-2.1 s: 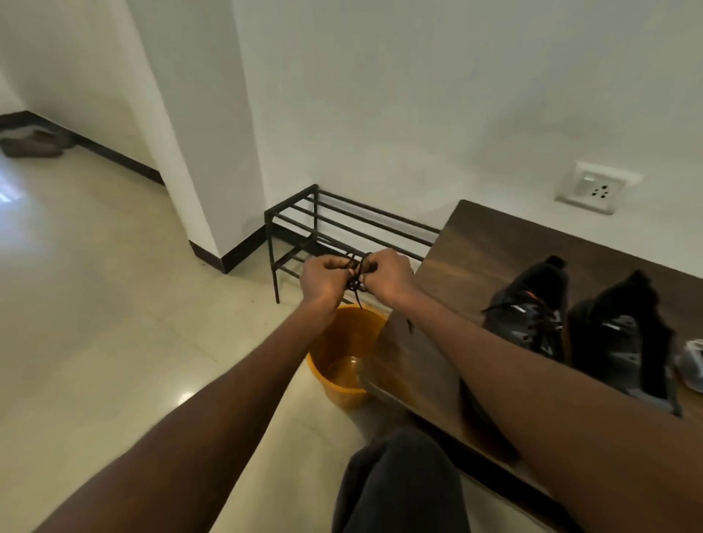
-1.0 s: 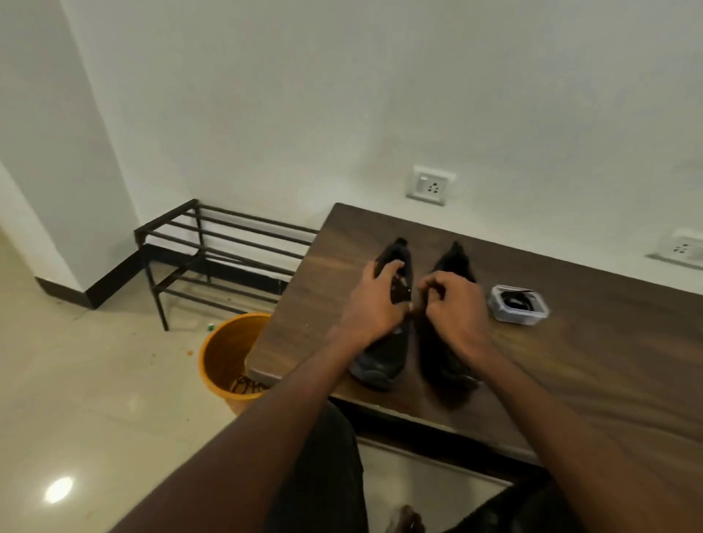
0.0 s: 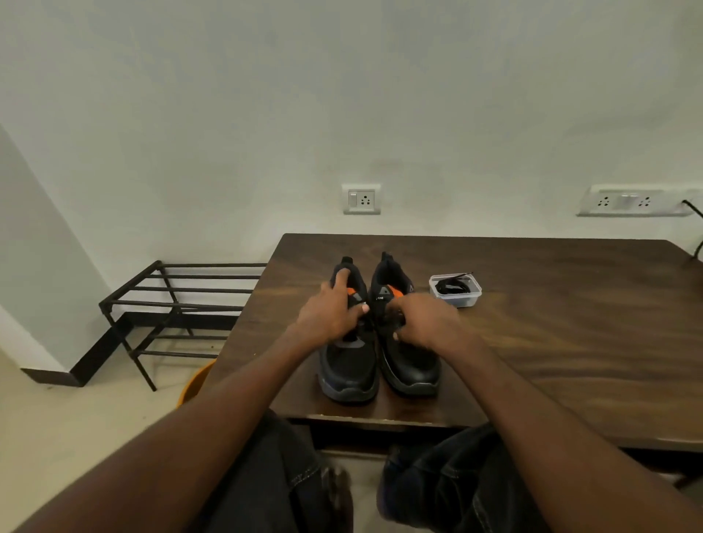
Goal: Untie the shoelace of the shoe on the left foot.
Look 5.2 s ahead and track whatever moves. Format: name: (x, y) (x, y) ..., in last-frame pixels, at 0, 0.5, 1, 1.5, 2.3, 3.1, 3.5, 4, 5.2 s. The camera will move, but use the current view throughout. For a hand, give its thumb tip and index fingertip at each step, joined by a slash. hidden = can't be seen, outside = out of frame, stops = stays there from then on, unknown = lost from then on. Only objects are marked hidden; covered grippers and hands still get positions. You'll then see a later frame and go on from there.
black shoelace: (348, 309) (349, 312) (345, 302) (350, 313) (345, 313) (336, 292) (337, 312) (350, 313) (351, 322)
left hand: (366, 305)/(348, 272) (335, 307)/(329, 293) (315, 265)/(317, 265) (315, 276)/(310, 295) (340, 292)/(339, 291) (304, 234)/(312, 226) (306, 306)/(299, 315) (329, 292)/(340, 276) (345, 300)/(346, 303)
right hand: (398, 333)/(385, 308) (357, 307)/(352, 297) (362, 290)/(356, 292) (390, 259)/(392, 281) (342, 330)/(345, 290) (346, 304)/(346, 292) (356, 291)/(351, 287) (348, 265)/(350, 284) (340, 332)/(352, 286)

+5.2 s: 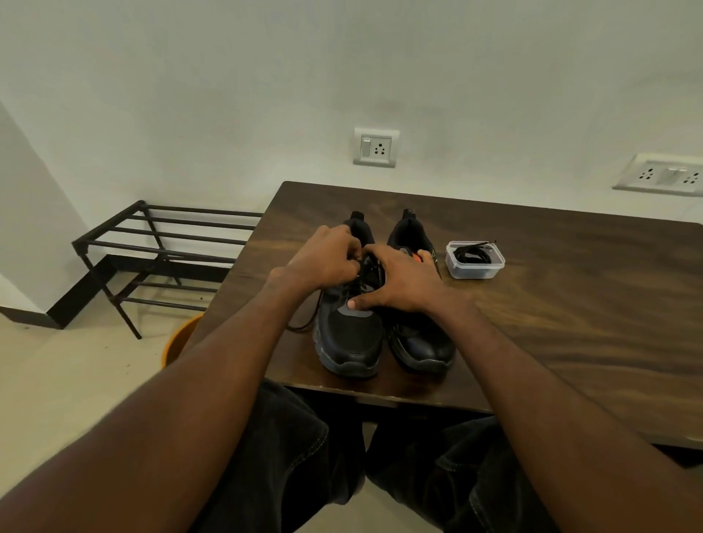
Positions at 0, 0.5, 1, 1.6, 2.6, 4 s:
black shoelace: (355, 285) (354, 280) (351, 279) (352, 278) (350, 277) (339, 277)
left hand: (355, 261)/(356, 264) (353, 249)/(356, 243) (350, 256)/(348, 249) (353, 258)/(354, 252) (351, 237)/(351, 233) (328, 256)/(333, 230)
right hand: (348, 297)/(364, 245) (348, 297)/(362, 245) (349, 298)/(362, 244) (350, 297)/(362, 243) (348, 297)/(363, 242) (352, 258)/(347, 253)

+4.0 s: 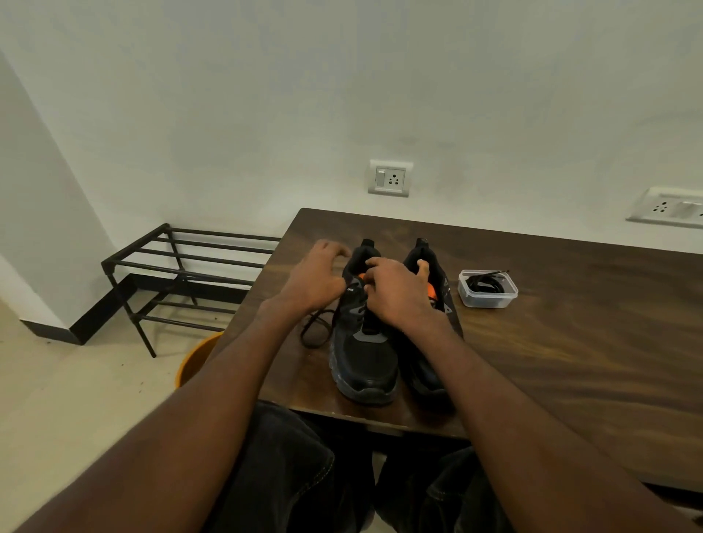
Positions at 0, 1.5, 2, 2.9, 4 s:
black shoelace: (354, 303) (364, 307) (373, 300) (369, 307) (370, 317)
left hand: (344, 283)/(348, 258) (352, 272)/(362, 284) (371, 291)/(369, 289) (365, 283)/(368, 280) (375, 303)/(375, 301)
right hand: (367, 285)/(362, 280) (374, 281)/(366, 280) (402, 277)/(394, 265) (380, 280)/(372, 280) (379, 333)/(378, 276)

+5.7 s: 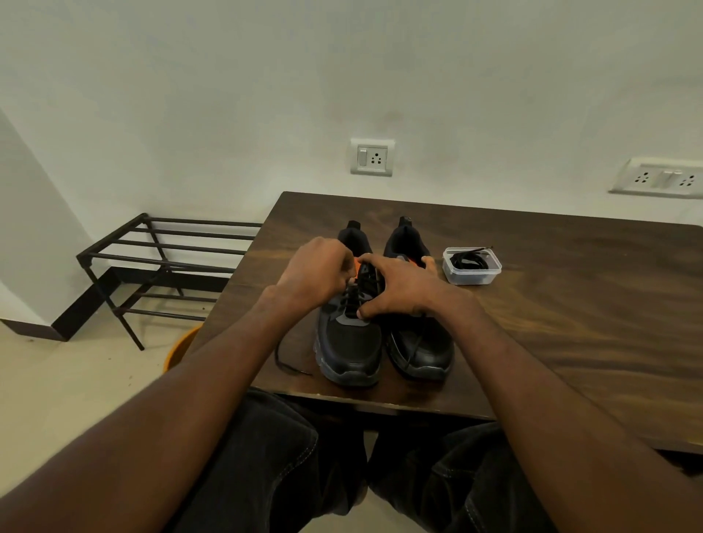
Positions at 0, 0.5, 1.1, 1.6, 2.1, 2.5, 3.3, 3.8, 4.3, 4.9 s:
black shoelace: (350, 296) (350, 297) (351, 295) (349, 291) (334, 284) (329, 281) (320, 289) (311, 307) stops
left hand: (349, 272)/(353, 274) (358, 275)/(358, 276) (351, 275)/(353, 271) (347, 266)/(348, 260) (328, 223)/(332, 225) (317, 233)/(326, 238) (291, 254)/(301, 248) (311, 257)/(308, 268) (340, 271)/(350, 268) (332, 258)/(346, 255)
right hand: (356, 309)/(358, 253) (357, 308)/(359, 255) (357, 309)/(361, 255) (357, 307)/(362, 253) (357, 307)/(361, 253) (357, 307)/(362, 254) (352, 309)/(357, 255) (349, 278)/(346, 257) stops

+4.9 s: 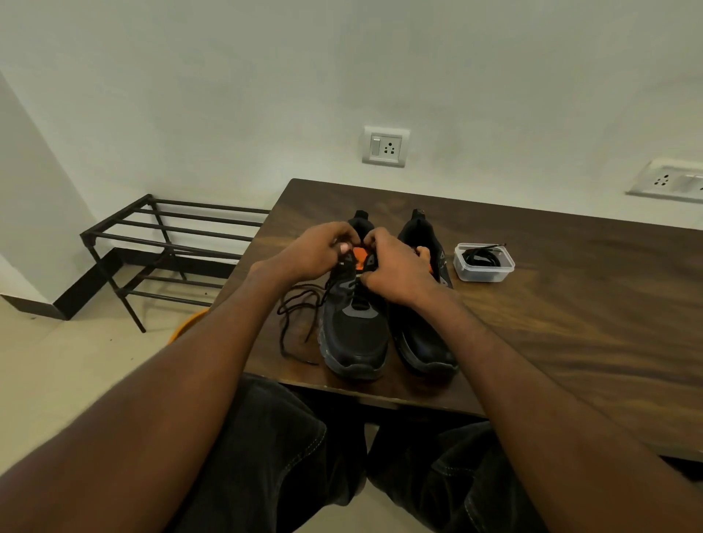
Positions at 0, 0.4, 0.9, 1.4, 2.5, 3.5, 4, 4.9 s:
black shoelace: (315, 300) (317, 299) (316, 296) (322, 289) (358, 277) (361, 288) stops
left hand: (344, 248)/(358, 245) (340, 257)/(348, 253) (337, 257)/(347, 254) (339, 255)/(348, 254) (336, 257)/(347, 254) (340, 258)/(348, 255) (366, 268)/(364, 267) (370, 278)/(363, 278)
right hand: (363, 275)/(365, 243) (362, 264)/(363, 266) (367, 266)/(365, 259) (379, 260)/(375, 254) (430, 233)/(426, 229) (402, 254)/(408, 247) (414, 281)/(414, 289) (365, 320)/(367, 249)

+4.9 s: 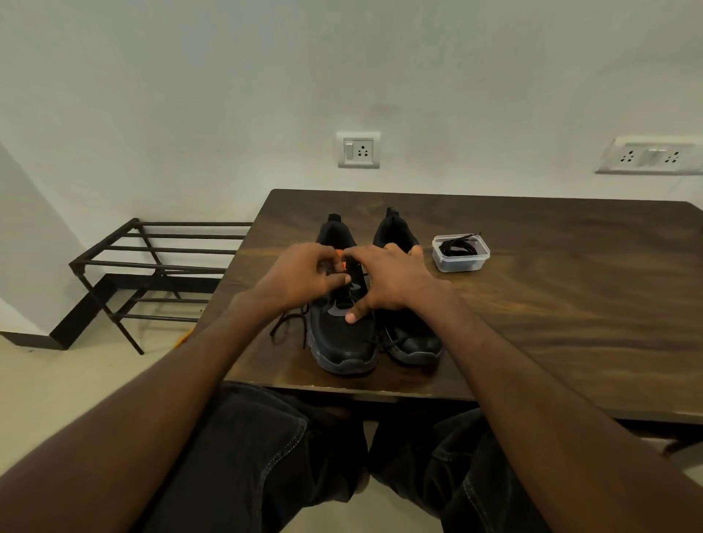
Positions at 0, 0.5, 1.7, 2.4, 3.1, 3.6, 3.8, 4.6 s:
black shoelace: (338, 292) (323, 278) (327, 290) (311, 289) (313, 295) (295, 306) (294, 312) (303, 305)
left hand: (346, 277)/(339, 278) (325, 253)/(332, 260) (335, 271)/(332, 266) (324, 262)/(321, 264) (319, 266)/(328, 266) (312, 258)/(314, 259) (336, 294)/(329, 236) (342, 304)/(331, 242)
right hand: (345, 318)/(343, 250) (346, 315)/(351, 247) (345, 316)/(347, 248) (343, 315)/(347, 249) (346, 313)/(350, 250) (338, 273)/(341, 264) (335, 278)/(344, 269) (353, 264)/(356, 259)

